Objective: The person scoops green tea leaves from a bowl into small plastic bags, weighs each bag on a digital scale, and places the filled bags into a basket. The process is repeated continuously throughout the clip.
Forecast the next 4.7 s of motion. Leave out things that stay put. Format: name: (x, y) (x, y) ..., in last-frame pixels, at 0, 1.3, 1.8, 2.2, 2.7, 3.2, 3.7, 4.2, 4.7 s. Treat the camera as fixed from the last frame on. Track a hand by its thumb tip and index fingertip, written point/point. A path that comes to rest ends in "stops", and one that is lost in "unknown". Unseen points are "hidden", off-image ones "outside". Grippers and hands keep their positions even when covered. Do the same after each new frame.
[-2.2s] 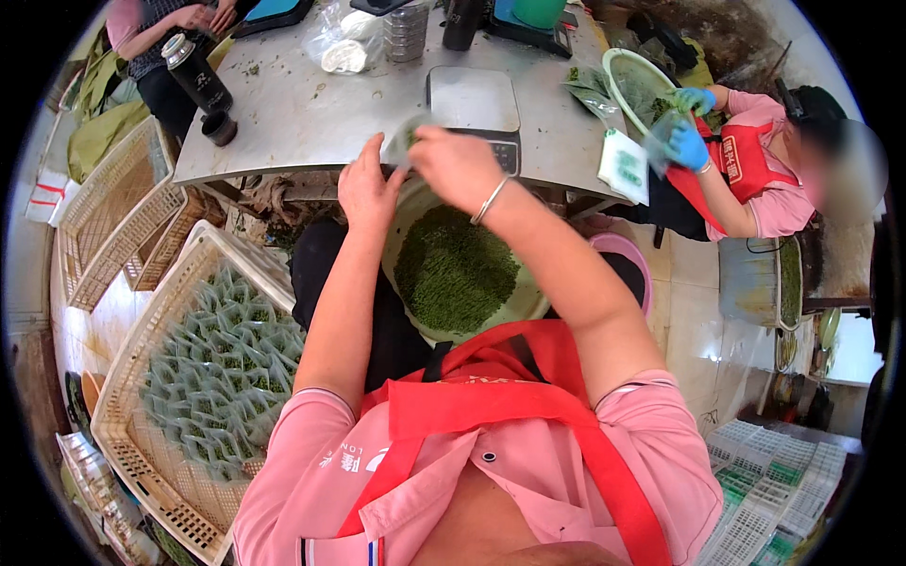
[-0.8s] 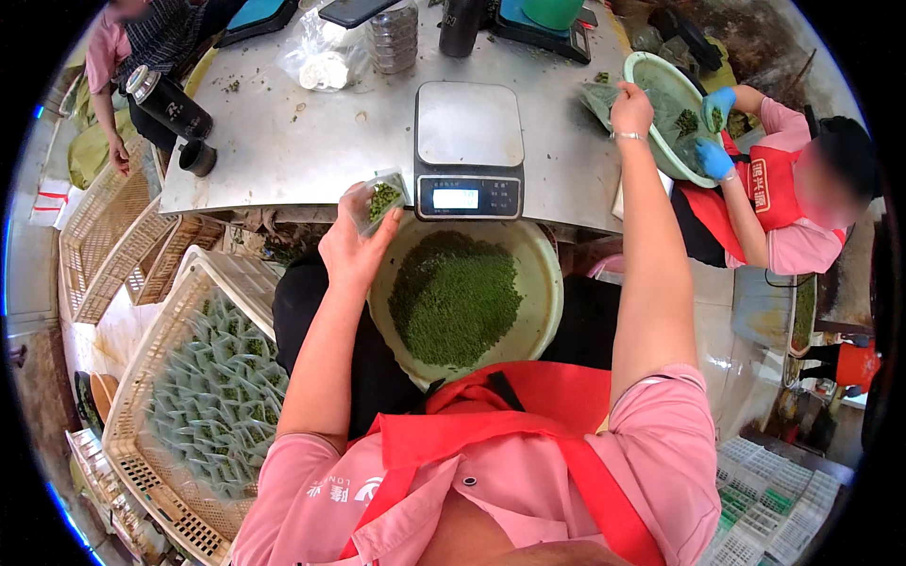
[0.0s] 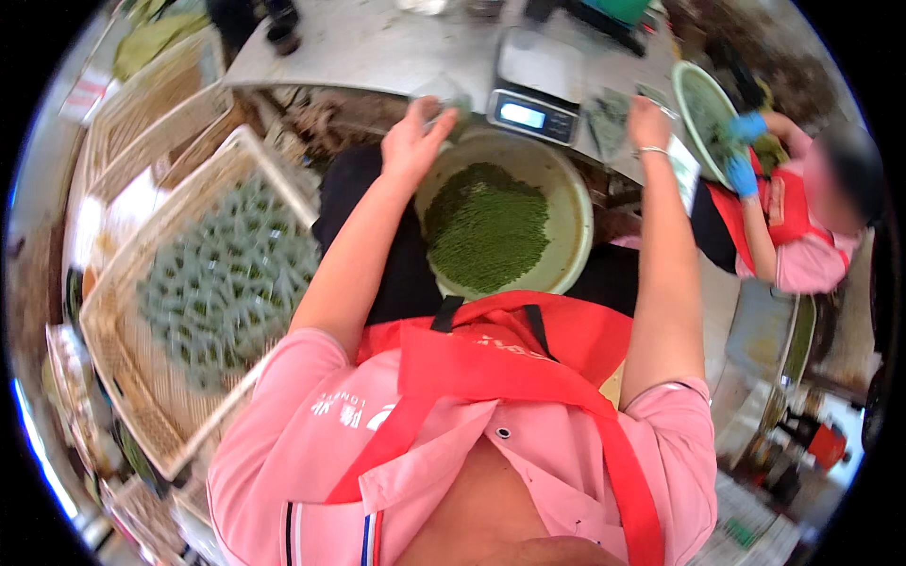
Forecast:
small clear bag of green leaves: (449, 108) (199, 377) hidden hidden hidden hidden hidden hidden hidden
small clear bag of green leaves: (613, 113) (546, 79) stops
left hand: (449, 113)/(425, 102) (203, 380)/(197, 377) (263, 257)/(250, 236) (435, 179)/(436, 162) (476, 197)/(478, 172) (478, 211)/(474, 200) (477, 212)/(476, 197) (481, 204)/(482, 182) (482, 205)/(483, 203)
right hand: (633, 100)/(630, 96) (473, 274)/(481, 266) (474, 251)/(473, 251) (526, 132)/(532, 99) (520, 161)/(527, 156) (501, 194)/(501, 185) (521, 158)/(529, 133) (521, 162)/(521, 151) (503, 188)/(506, 188)

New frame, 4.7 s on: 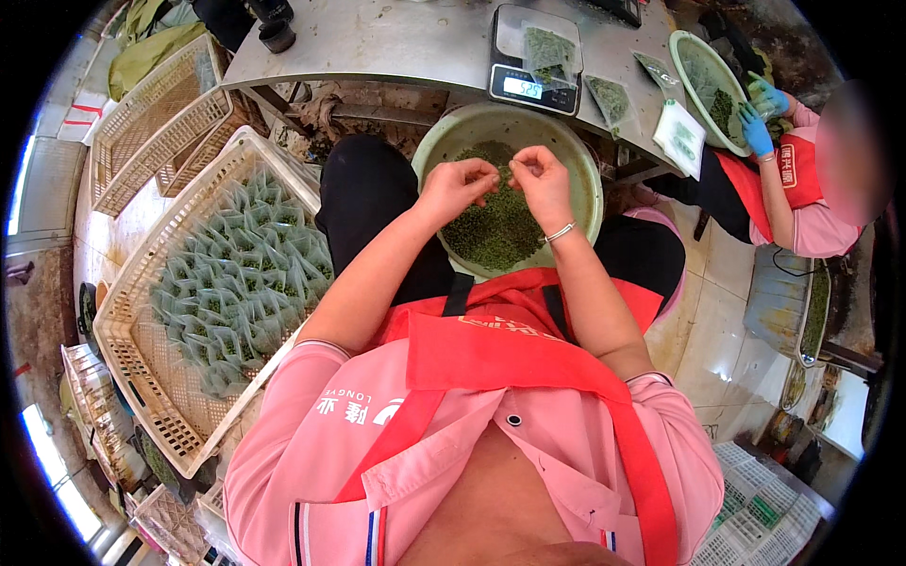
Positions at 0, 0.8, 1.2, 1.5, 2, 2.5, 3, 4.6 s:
small clear bag of green leaves: (549, 52) (549, 52) (549, 52) (549, 52) (549, 52) (549, 52) (549, 52) (467, 79)
left hand: (493, 180)/(494, 178) (490, 182)/(487, 181) (484, 193)/(482, 187) (488, 195)/(482, 191) (484, 195)/(477, 196) (476, 179)/(470, 179) (487, 174)/(484, 160) (456, 98)/(452, 73)
right hand: (513, 162)/(516, 161) (501, 180)/(500, 177) (500, 195)/(498, 190) (497, 190)/(498, 191) (495, 187)/(495, 189) (499, 208)/(498, 208) (542, 141)/(537, 132) (465, 112)/(454, 98)

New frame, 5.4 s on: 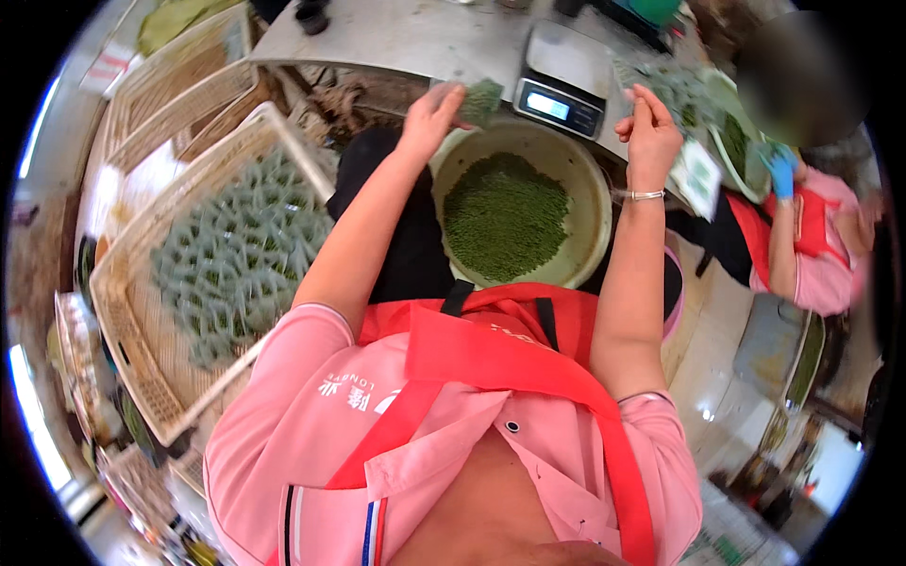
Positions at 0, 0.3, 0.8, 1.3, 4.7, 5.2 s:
small clear bag of green leaves: (478, 102) (363, 117) (133, 352) hidden hidden hidden
small clear bag of green leaves: (627, 85) (567, 64) (577, 73) stops
left hand: (461, 89)/(460, 85) (338, 118)/(351, 104) (129, 348)/(132, 354) (199, 321)/(193, 313) unknown
right hand: (638, 96)/(632, 85) (571, 102)/(572, 84) (483, 256)/(481, 242) (498, 233)/(497, 225) (556, 117)/(566, 112) (512, 207)/(513, 199)

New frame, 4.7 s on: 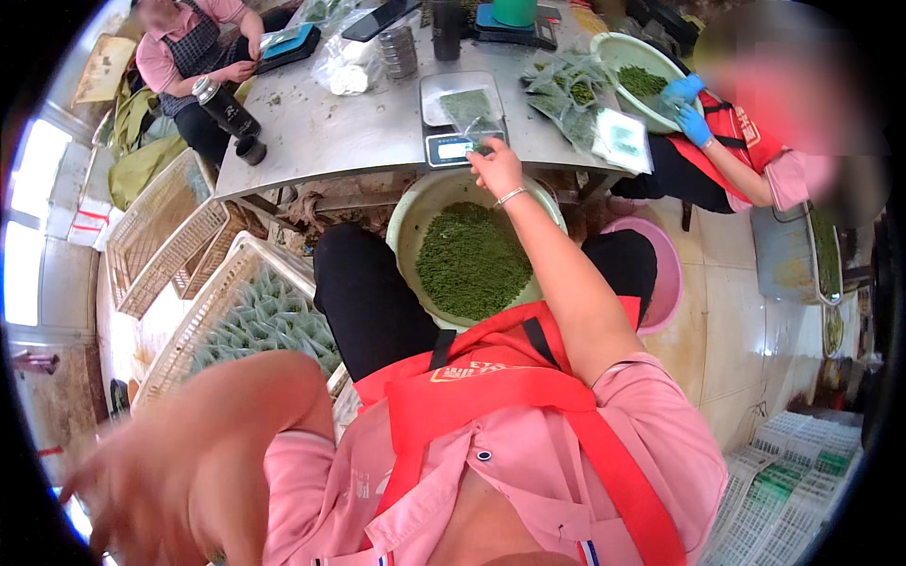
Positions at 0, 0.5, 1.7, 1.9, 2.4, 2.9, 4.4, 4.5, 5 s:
right hand: (469, 156)/(478, 146) (464, 249)/(462, 242) (522, 123)/(518, 91) (543, 144)/(535, 110) (689, 217)/(691, 173) unknown

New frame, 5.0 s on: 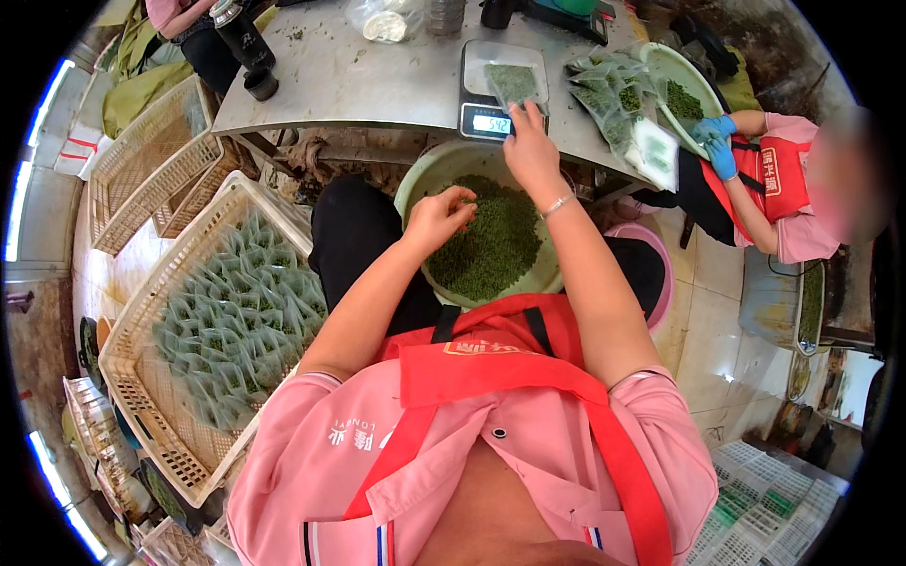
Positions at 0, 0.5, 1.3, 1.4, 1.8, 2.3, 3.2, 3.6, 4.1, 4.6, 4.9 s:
small clear bag of green leaves: (512, 83) (512, 83) (512, 83) (512, 83) (515, 81) (432, 118) (429, 118) (425, 118) (248, 207) (163, 397) (175, 372)
small clear bag of green leaves: hidden hidden hidden hidden hidden hidden (597, 57) (593, 39) (507, 85) stops
left hand: (472, 208)/(471, 199) (474, 205)/(474, 191) (442, 153)/(440, 142) (415, 132)/(412, 121) (429, 139)/(423, 130) (432, 135)/(427, 110) (440, 132)/(411, 112) (426, 124)/(405, 114) (239, 214)/(235, 203) (155, 396)/(156, 402) (180, 381)/(169, 379)
right hand: (516, 137)/(514, 107) (510, 167)/(511, 164) (498, 220)/(495, 219) (503, 224)/(501, 215) (515, 121)/(513, 106) (441, 142)/(442, 138) (609, 48)/(610, 24) (591, 45)/(587, 39) (472, 227)/(465, 211) (477, 270)/(474, 262) (474, 249)/(472, 244)

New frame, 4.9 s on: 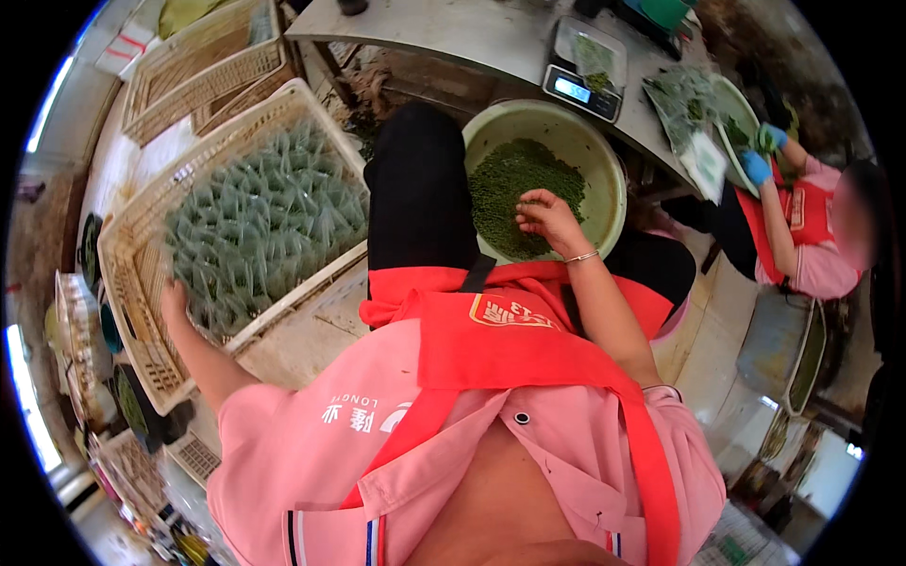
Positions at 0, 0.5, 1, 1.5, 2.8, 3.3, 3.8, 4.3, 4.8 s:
left hand: (178, 279)/(166, 276) (393, 123)/(388, 101) (532, 161)/(539, 140) (536, 166)/(535, 162) (522, 131)/(524, 138) (520, 159)/(521, 150) (514, 179)/(521, 161) (509, 200)/(516, 182) (529, 207)/(524, 209)
right hand: (526, 203)/(524, 198) (576, 143)/(584, 127) (559, 143)/(560, 139) (548, 161)/(543, 161) (605, 123)/(604, 114) (576, 125)/(574, 111) (497, 245)/(491, 240) (510, 199)/(504, 189) (541, 200)/(543, 200)

